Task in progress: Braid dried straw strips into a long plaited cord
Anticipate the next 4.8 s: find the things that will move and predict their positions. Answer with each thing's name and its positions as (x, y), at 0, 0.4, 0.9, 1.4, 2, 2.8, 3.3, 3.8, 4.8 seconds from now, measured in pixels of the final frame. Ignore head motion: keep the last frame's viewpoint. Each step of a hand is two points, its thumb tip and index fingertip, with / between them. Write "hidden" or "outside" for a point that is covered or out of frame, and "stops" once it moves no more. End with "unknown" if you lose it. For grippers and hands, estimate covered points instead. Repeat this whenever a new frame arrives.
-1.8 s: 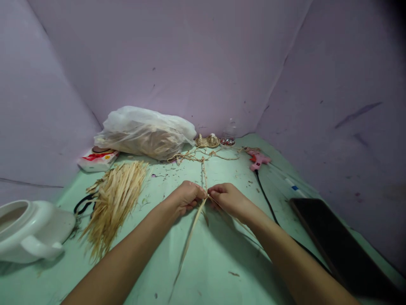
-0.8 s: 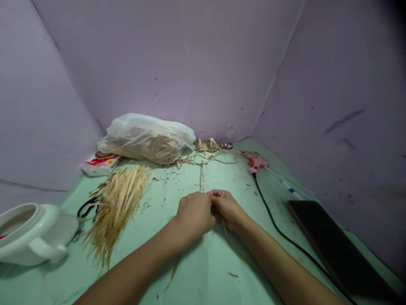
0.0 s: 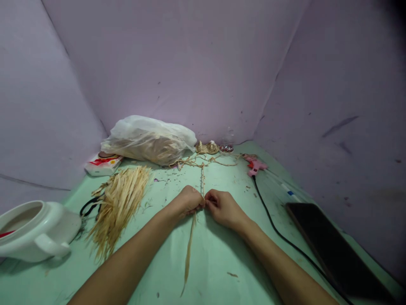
left hand: (203, 206)/(201, 205) (205, 205)/(204, 205) (205, 204)/(204, 205) (207, 203)/(203, 206) (200, 207)/(198, 212) (206, 203)/(206, 208) (203, 207)/(202, 207) (201, 207)/(201, 206) (198, 210)/(198, 213)
right hand: (208, 203)/(205, 205) (210, 205)/(209, 210) (204, 210)/(204, 217) (213, 186)/(211, 184) (203, 203)/(206, 204) (203, 202)/(204, 203) (211, 205)/(208, 207) (206, 211)/(205, 216) (205, 207)/(205, 208)

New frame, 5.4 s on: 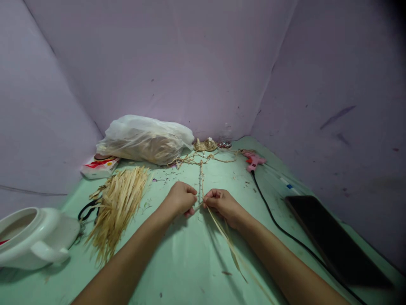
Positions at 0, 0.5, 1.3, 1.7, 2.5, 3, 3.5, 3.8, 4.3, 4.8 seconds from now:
single dried straw strip: hidden hidden hidden hidden hidden (123, 156) (179, 228) (195, 246) (177, 247) (180, 248)
left hand: (198, 202)/(201, 201) (181, 198)/(181, 201) unknown

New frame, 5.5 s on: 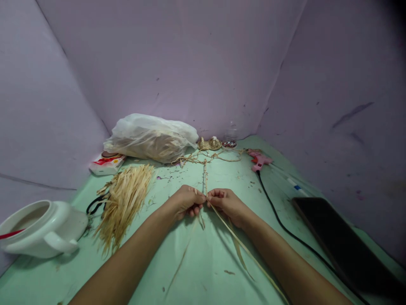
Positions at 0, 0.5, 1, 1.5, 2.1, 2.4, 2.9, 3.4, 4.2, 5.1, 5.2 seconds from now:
single dried straw strip: (187, 247) (189, 252) (193, 252) (196, 255) (196, 255) (196, 256) (183, 233) (209, 257) (239, 252) (236, 252) (236, 253)
left hand: (207, 203)/(207, 204) (206, 204)/(205, 203) (207, 204)/(203, 202) (206, 204)/(203, 203) (206, 204)/(205, 205) (205, 205)/(205, 207) (191, 192)/(191, 195) (212, 200)/(214, 208) (204, 200)/(203, 201) (205, 202)/(206, 203) (206, 202)/(207, 203)
right hand: (206, 201)/(208, 202) (210, 202)/(208, 204) (210, 209)/(210, 212) (216, 208)/(218, 212) (207, 206)/(203, 206) (207, 203)/(208, 206) (207, 201)/(209, 203) (206, 200)/(210, 204) (209, 202)/(209, 202) stops

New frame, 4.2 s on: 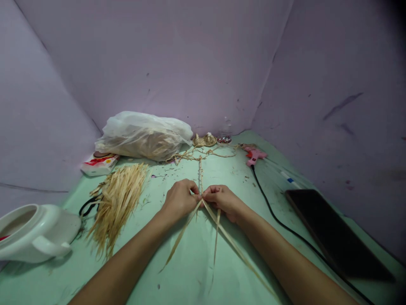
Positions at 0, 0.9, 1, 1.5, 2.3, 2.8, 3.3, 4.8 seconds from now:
single dried straw strip: (233, 246) (230, 247) (230, 247) (236, 247) (241, 247) (242, 242) hidden hidden
left hand: (199, 196)/(198, 197) (200, 199)/(201, 199) (201, 199)/(201, 199) (199, 203)/(197, 209) (206, 202)/(209, 202) (202, 199)/(200, 200) (202, 199)/(201, 203) (200, 203)/(203, 204)

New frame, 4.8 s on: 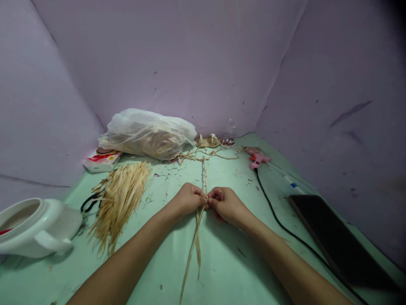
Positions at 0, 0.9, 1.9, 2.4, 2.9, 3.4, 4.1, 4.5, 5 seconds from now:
left hand: (204, 203)/(207, 205) (210, 216)/(211, 219) (204, 204)/(206, 206) (205, 205)/(205, 206) (206, 204)/(204, 205) (201, 206)/(203, 208) (209, 218)/(208, 222) (209, 202)/(211, 206) (203, 208)/(203, 209)
right hand: (209, 203)/(207, 202) (208, 201)/(207, 200) (213, 201)/(212, 204) (210, 213)/(207, 217) (210, 198)/(209, 201) (208, 204)/(209, 205) (208, 206)/(209, 205) (207, 203)/(209, 204) (211, 204)/(208, 206)

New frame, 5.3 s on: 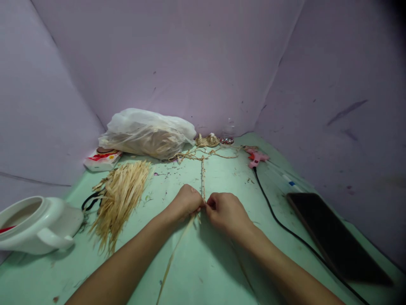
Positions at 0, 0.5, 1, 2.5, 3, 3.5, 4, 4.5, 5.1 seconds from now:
left hand: (201, 206)/(200, 207) (204, 206)/(202, 207) (201, 206)/(201, 207) (203, 203)/(206, 199) (205, 210)/(202, 209) (207, 210)/(204, 209) (208, 212)/(208, 211) (209, 208)/(205, 208) (204, 210)/(203, 216)
right hand: (208, 205)/(208, 210) (206, 214)/(209, 220) (204, 203)/(204, 208) (206, 203)/(208, 205) (209, 206)/(208, 208) (213, 211)/(211, 216) (210, 219)/(208, 222) (212, 196)/(209, 202) (209, 206)/(213, 208)

